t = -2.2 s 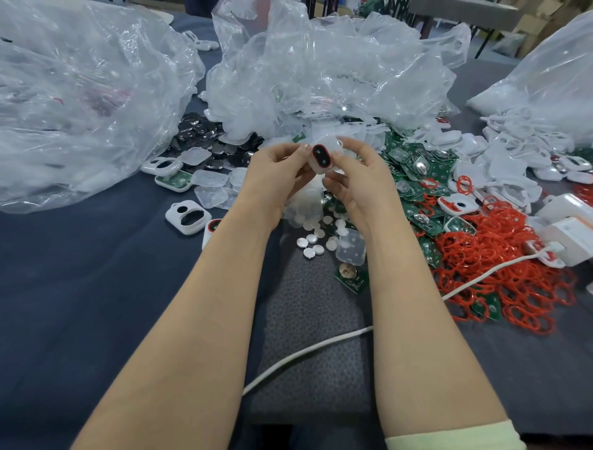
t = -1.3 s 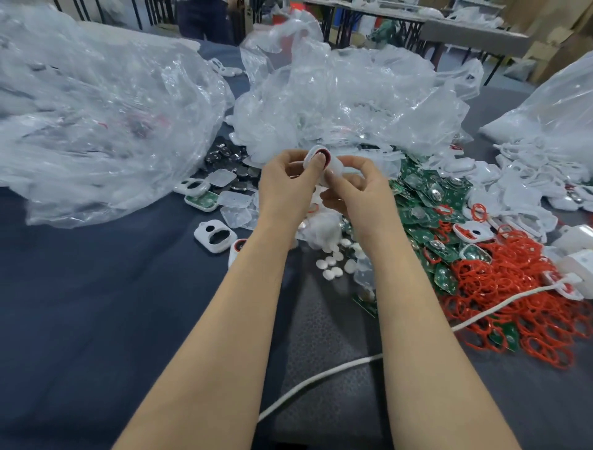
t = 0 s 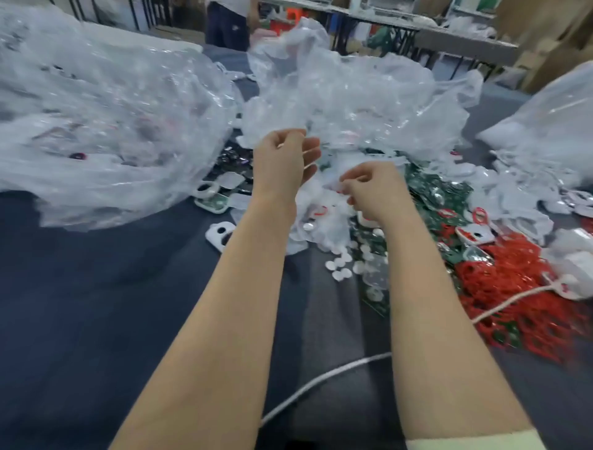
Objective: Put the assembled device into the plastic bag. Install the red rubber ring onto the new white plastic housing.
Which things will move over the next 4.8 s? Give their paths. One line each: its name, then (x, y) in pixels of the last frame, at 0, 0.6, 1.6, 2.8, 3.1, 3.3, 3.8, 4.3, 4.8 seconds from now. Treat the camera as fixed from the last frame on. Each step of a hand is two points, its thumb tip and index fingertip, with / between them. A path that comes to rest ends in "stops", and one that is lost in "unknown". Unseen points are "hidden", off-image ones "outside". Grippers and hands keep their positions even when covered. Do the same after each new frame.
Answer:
white plastic housing: (221, 236) (221, 236) (219, 235) (334, 173) (337, 172) (346, 174) (342, 181) (347, 170) (339, 170)
red rubber ring: hidden hidden hidden hidden hidden hidden hidden (367, 167) (347, 177)
left hand: (297, 136)/(306, 133) (286, 162)/(294, 156) (167, 144)/(166, 123) (326, 152)/(348, 166) (339, 166)/(347, 167) (349, 168)/(351, 169) (337, 174)/(353, 176) (341, 171)/(352, 172) (335, 172)/(346, 172)
right hand: (345, 186)/(336, 185) (326, 210)/(313, 206) (208, 247)/(233, 235) (426, 252)/(416, 256) (429, 244)/(423, 223) (442, 232)/(429, 220) (429, 246)/(413, 237) (365, 175)/(363, 173) (350, 181)/(352, 170)

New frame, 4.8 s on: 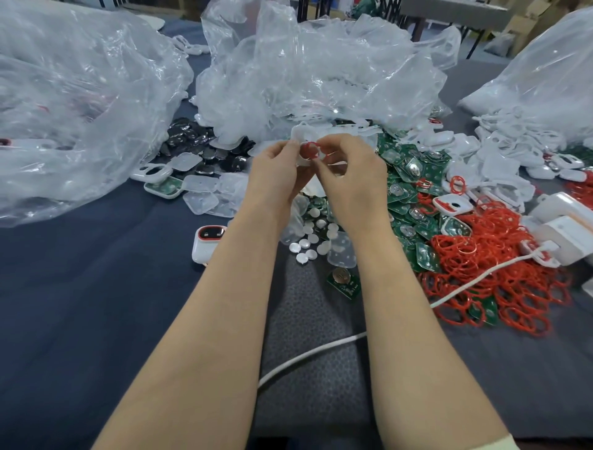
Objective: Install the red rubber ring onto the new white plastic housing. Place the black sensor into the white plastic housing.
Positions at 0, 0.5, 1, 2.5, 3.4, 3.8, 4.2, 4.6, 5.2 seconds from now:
white plastic housing: (303, 144) (307, 149) (308, 147) hidden (234, 111) (140, 91) (165, 99) (239, 102) (295, 147)
red rubber ring: (310, 150) (315, 158) (313, 151) hidden hidden (145, 93) (175, 106) (248, 108) (296, 157)
left hand: (299, 145)/(310, 145) (300, 149)/(316, 157) (310, 153)/(324, 155) (322, 167)/(339, 148) (228, 110)/(246, 113) (129, 89)/(143, 90) (160, 100)/(173, 98) (237, 107)/(248, 106) (285, 151)/(290, 144)
right hand: (313, 155)/(315, 142) (313, 163)/(316, 149) (313, 157)/(314, 149) (330, 139)/(319, 152) (291, 161)/(287, 156) (234, 161)/(226, 151) (230, 163)/(226, 156) (281, 112)/(285, 115) (311, 153)/(308, 144)

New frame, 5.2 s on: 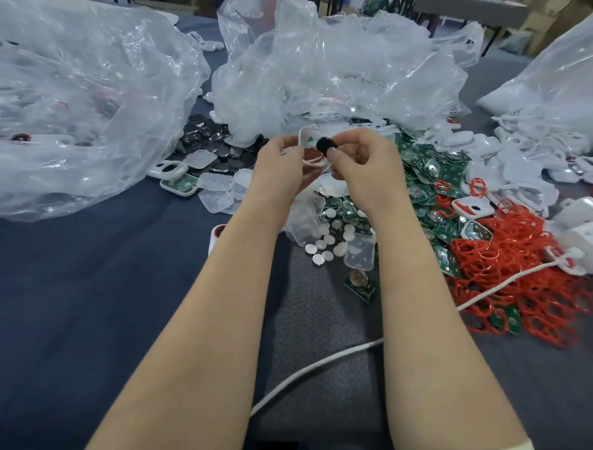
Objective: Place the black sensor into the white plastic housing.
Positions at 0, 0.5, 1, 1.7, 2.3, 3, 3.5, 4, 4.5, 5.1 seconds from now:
white plastic housing: (312, 146) (325, 143) (331, 141) (330, 154) (368, 162) (341, 147) (321, 154) (315, 152) (324, 161) (322, 160)
red rubber ring: (313, 156) hidden hidden (329, 143) (366, 150) (341, 140) hidden hidden hidden hidden
black oval sensor: (325, 146) (327, 156) (326, 148) (329, 143) (366, 150) (341, 140) (318, 162) (307, 156) (315, 163) (314, 164)
left hand: (303, 149)/(307, 143) (317, 148)/(322, 144) (317, 150)/(328, 139) (320, 145)/(316, 139) (357, 152)/(356, 149) (329, 133)/(329, 125) (316, 164)/(317, 159) (303, 154)/(308, 142) (308, 151)/(309, 145) (310, 154)/(309, 150)
right hand: (330, 152)/(327, 143) (330, 151)/(332, 153) (328, 150)/(331, 148) (350, 146)/(342, 131) (370, 147)/(368, 142) (349, 135)/(351, 136) (340, 161)/(335, 139) (322, 207)/(323, 208) (340, 156)/(339, 152) (349, 148)/(351, 144)

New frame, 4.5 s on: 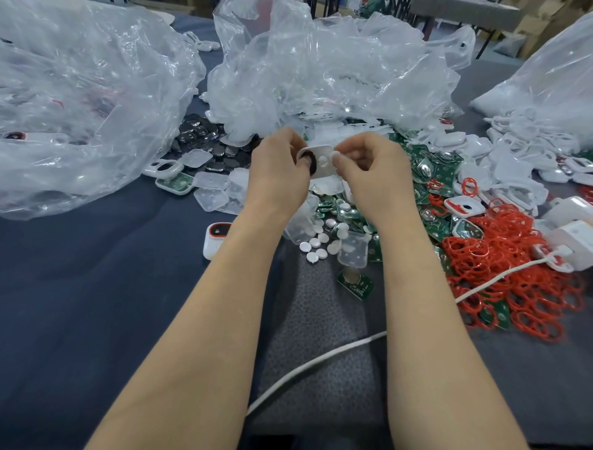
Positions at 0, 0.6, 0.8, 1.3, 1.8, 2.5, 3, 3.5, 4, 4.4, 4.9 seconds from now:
black oval sensor: (309, 162) (309, 163) (309, 163) (310, 160) (316, 161) (315, 161) (317, 155) (313, 157) (317, 159) (317, 163) (323, 153)
small white round button: hidden (340, 144) (339, 149) (331, 153) hidden hidden hidden hidden hidden hidden hidden
left hand: (303, 151)/(304, 144) (305, 153)/(304, 150) (305, 154)/(304, 151) (308, 147)/(306, 145) (313, 151)/(313, 148) (312, 149)/(315, 147) (310, 143)/(314, 140) (310, 147)/(312, 141) (312, 149)/(315, 145) (312, 151)/(320, 144) (322, 150)/(318, 161)
right hand: (334, 155)/(334, 151) (344, 147)/(345, 144) (343, 147)/(343, 145) (334, 153)/(330, 147) (333, 157)/(343, 141) (329, 162)/(326, 153) (333, 158)/(328, 147) (327, 160)/(331, 139) (330, 164)/(333, 149) (327, 176)/(329, 161) (329, 170)/(334, 160)

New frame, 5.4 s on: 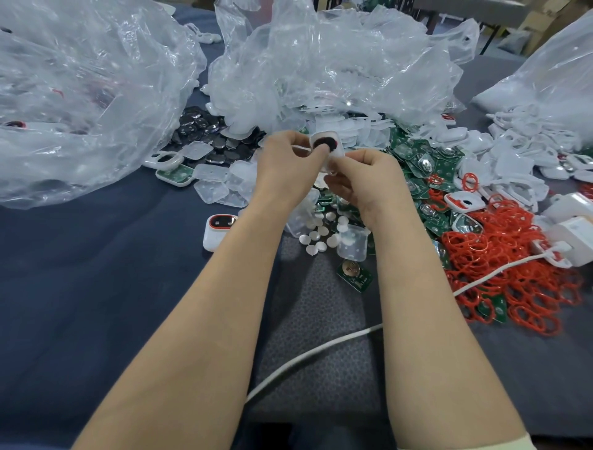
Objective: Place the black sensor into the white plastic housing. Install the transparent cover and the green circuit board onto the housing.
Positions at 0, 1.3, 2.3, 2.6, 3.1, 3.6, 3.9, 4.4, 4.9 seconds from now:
white plastic housing: (326, 149) (304, 148) (316, 154) (318, 156) (320, 156) (324, 158) (332, 166) (332, 169) (331, 164)
red rubber ring: (325, 142) (303, 141) (314, 147) (317, 150) (319, 149) hidden hidden hidden hidden
black oval sensor: (325, 144) (303, 142) (314, 148) (317, 151) (319, 150) (324, 151) (332, 160) stops
transparent plastic cover: hidden (334, 166) (350, 151) (349, 151) (353, 141) (349, 145) (334, 160) stops
left hand: (325, 145)/(319, 146) (297, 152)/(301, 139) (310, 162)/(312, 149) (315, 159)/(316, 151) (317, 162)/(315, 147) (316, 140)/(323, 149) (309, 133)/(329, 157) (318, 139)/(333, 158) (331, 167)/(331, 160)
right hand: (326, 160)/(334, 163) (343, 166)/(344, 160) (367, 155)/(374, 143) (364, 152)/(369, 143) (367, 137)/(372, 129) (366, 134)/(369, 128) (345, 144)/(346, 139) (336, 149)/(335, 147) (337, 144)/(340, 134)

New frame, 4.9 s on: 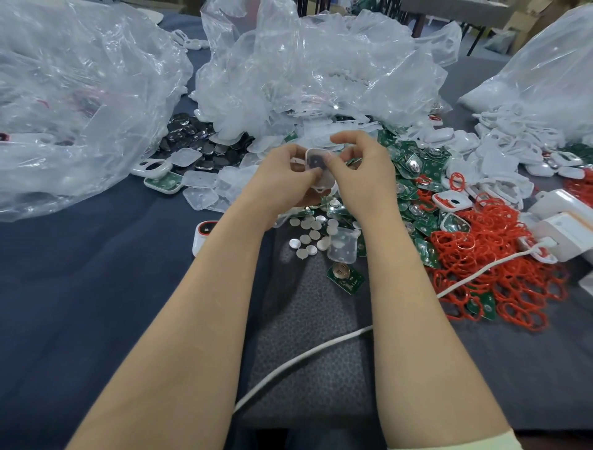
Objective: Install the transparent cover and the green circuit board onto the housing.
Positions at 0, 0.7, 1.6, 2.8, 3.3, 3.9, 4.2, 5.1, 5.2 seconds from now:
white plastic housing: (320, 168) (296, 152) (296, 156) (322, 176) (321, 178) (320, 176) (321, 170) (320, 162) (318, 161)
black oval sensor: (317, 161) (294, 146) (295, 150) hidden hidden hidden hidden hidden hidden
transparent plastic cover: (319, 166) (296, 151) (296, 155) hidden hidden hidden hidden hidden hidden
green circuit board: hidden hidden (347, 179) (323, 173) (322, 174) (321, 174) (320, 167) (319, 159) (317, 158)
left hand: (320, 172)/(319, 164) (295, 154)/(291, 144) (296, 156)/(296, 145) (303, 141)/(321, 167) (303, 140)/(321, 166) (313, 159)/(324, 164) (321, 164)/(323, 161) (316, 162)/(326, 149) (316, 162)/(321, 147)
right hand: (324, 149)/(327, 138) (353, 170)/(353, 170) (358, 166)/(351, 161) (328, 157)/(316, 154) (328, 156)/(315, 153) (324, 155)/(319, 154) (325, 153)/(327, 144) (322, 153)/(326, 158) (325, 149)/(325, 151)

